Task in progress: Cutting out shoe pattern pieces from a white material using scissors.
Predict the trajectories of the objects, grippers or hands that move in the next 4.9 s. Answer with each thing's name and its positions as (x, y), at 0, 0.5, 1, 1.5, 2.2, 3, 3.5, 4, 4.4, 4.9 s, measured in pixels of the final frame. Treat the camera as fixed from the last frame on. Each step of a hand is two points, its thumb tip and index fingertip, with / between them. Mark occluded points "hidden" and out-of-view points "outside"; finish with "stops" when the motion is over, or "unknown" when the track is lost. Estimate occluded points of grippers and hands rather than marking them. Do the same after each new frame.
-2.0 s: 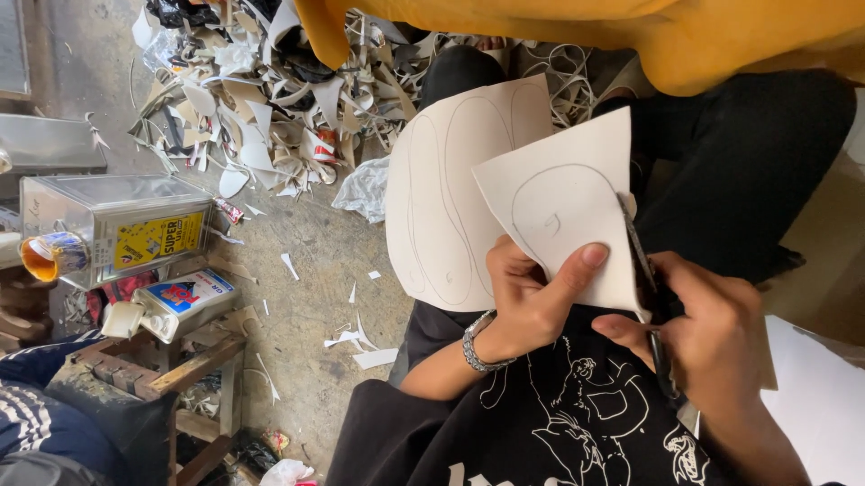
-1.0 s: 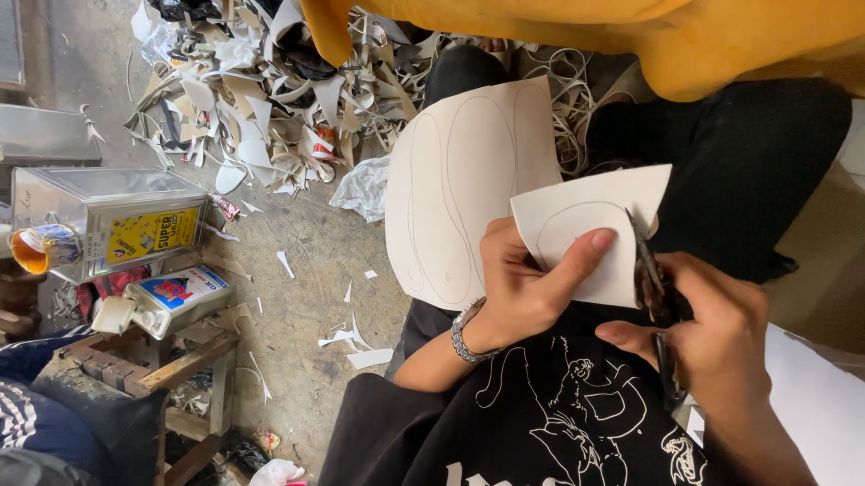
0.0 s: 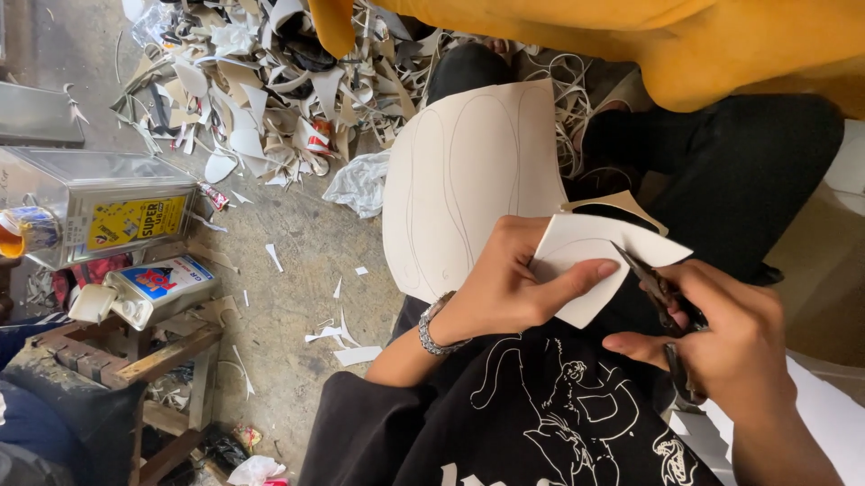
black-handled metal scissors: (662, 296) (661, 295) (676, 264) (631, 265) (648, 288) (653, 296) (657, 301) (660, 304) stops
white insole cutout: (588, 257) (576, 264) (534, 301) (516, 241) (528, 258) (513, 265) (495, 254) (495, 233) (499, 218) (511, 209)
left hand: (612, 269)/(600, 271) (603, 277)/(565, 284) (504, 265)/(536, 241) (605, 214)/(598, 270) (574, 263)/(611, 259) (556, 265)/(602, 273) (603, 280)/(578, 288) (599, 276)/(606, 251) (592, 284)/(561, 295) (599, 292)/(617, 251)
right hand: (604, 342)/(664, 306) (606, 346)/(695, 326) (611, 294)/(662, 268) (577, 308)/(610, 265) (596, 327)/(631, 295) (600, 335)/(640, 299) (603, 342)/(644, 292) (607, 350)/(651, 301) (613, 362)/(661, 307) (614, 361)/(672, 310)

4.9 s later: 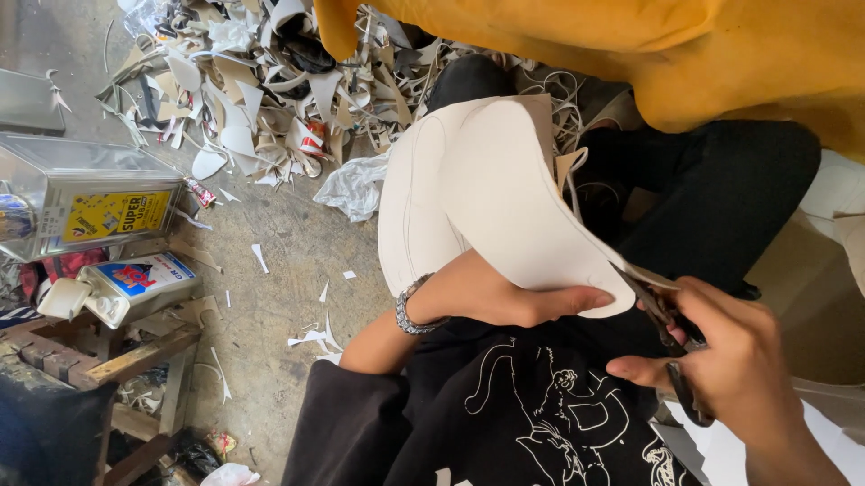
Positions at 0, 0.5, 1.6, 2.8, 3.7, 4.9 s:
black-handled metal scissors: (660, 315) (665, 314) (663, 325) (630, 325) (625, 308) (637, 320)
white insole cutout: (518, 216) (511, 188) (548, 195) (525, 207) (563, 188) (559, 221)
left hand: (603, 299)/(619, 261) (591, 260)/(583, 263) (590, 275)/(587, 264) (589, 264)/(568, 295) (582, 231)/(540, 276) (599, 269)/(567, 309)
right hand: (610, 369)/(665, 320) (611, 362)/(668, 318) (601, 360)/(691, 349) (569, 357)/(621, 318) (573, 365)/(621, 326) (582, 373)/(617, 323)

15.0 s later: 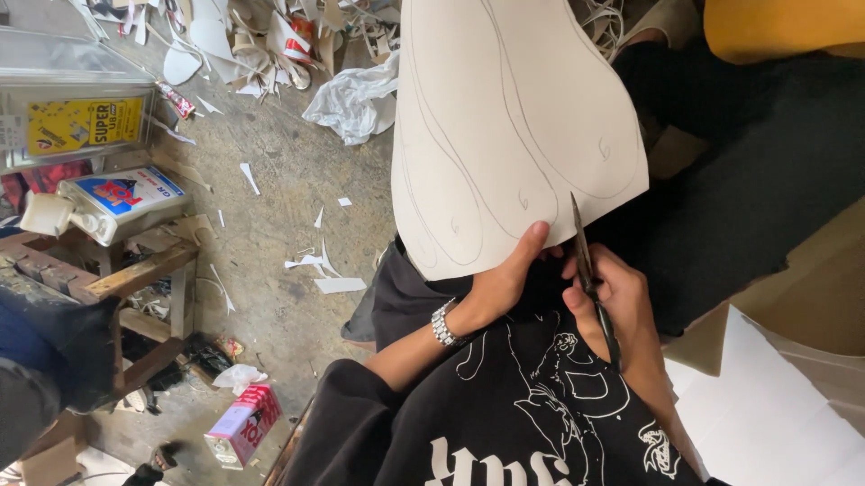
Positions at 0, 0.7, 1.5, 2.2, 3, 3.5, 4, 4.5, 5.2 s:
black-handled metal scissors: (587, 270) (588, 266) (582, 260) (574, 263) (574, 260) (563, 253) (560, 255) (571, 263) (575, 249)
white sheet with traced insole outlines: (507, 142) (508, 150) (506, 160) (495, 153) (501, 137) (498, 139) (487, 142) (497, 147) (496, 151)
left hand: (553, 229)/(551, 230) (551, 240)/(545, 273) (553, 255)/(550, 238) (547, 258)/(556, 266) (499, 259)/(540, 216) (473, 258)/(530, 218) (500, 280)/(535, 229) (508, 280)/(552, 243) (507, 287)/(552, 251)
right hand: (562, 289)/(564, 276) (562, 289)/(575, 291) (554, 279)/(573, 279) (537, 256)/(558, 281) (533, 250)/(541, 250) (536, 259)/(539, 255) (525, 269)/(542, 259) (533, 256)/(535, 249) (547, 226)/(546, 259)

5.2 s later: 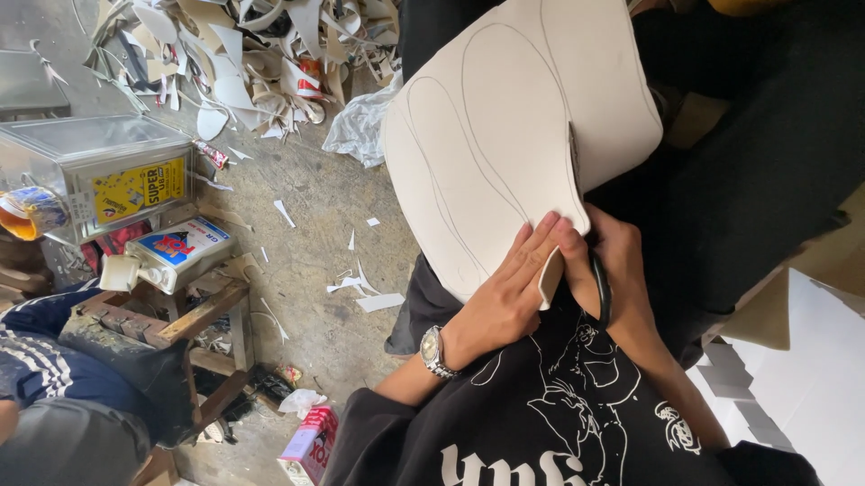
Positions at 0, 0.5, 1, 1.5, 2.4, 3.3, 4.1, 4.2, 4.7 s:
black-handled metal scissors: (589, 236) (591, 222) (591, 208) (590, 192) (600, 169) (580, 147) (568, 126) (574, 126) (591, 148)
white sheet with traced insole outlines: (500, 151) (500, 155) (497, 160) (498, 169) (499, 180) (486, 190) (473, 176) (477, 159) (477, 159)
white strip with one insole outline: hidden hidden hidden hidden hidden hidden (585, 23) (585, 23) (630, 37)
left hand: (529, 283)/(567, 242) (533, 283)/(566, 240) (531, 281)/(568, 242) (529, 285)/(572, 245) (535, 276)/(573, 253) (538, 294)/(572, 255) (566, 367)/(585, 280) (556, 272)/(550, 178) outside
right hand: (555, 218)/(563, 250) (559, 215)/(569, 234) (553, 213)/(576, 225) (556, 203)/(583, 209) (552, 201)/(608, 194) (531, 172)/(596, 179) (509, 139)/(577, 151) (518, 138)/(579, 146) (536, 160)/(598, 164)

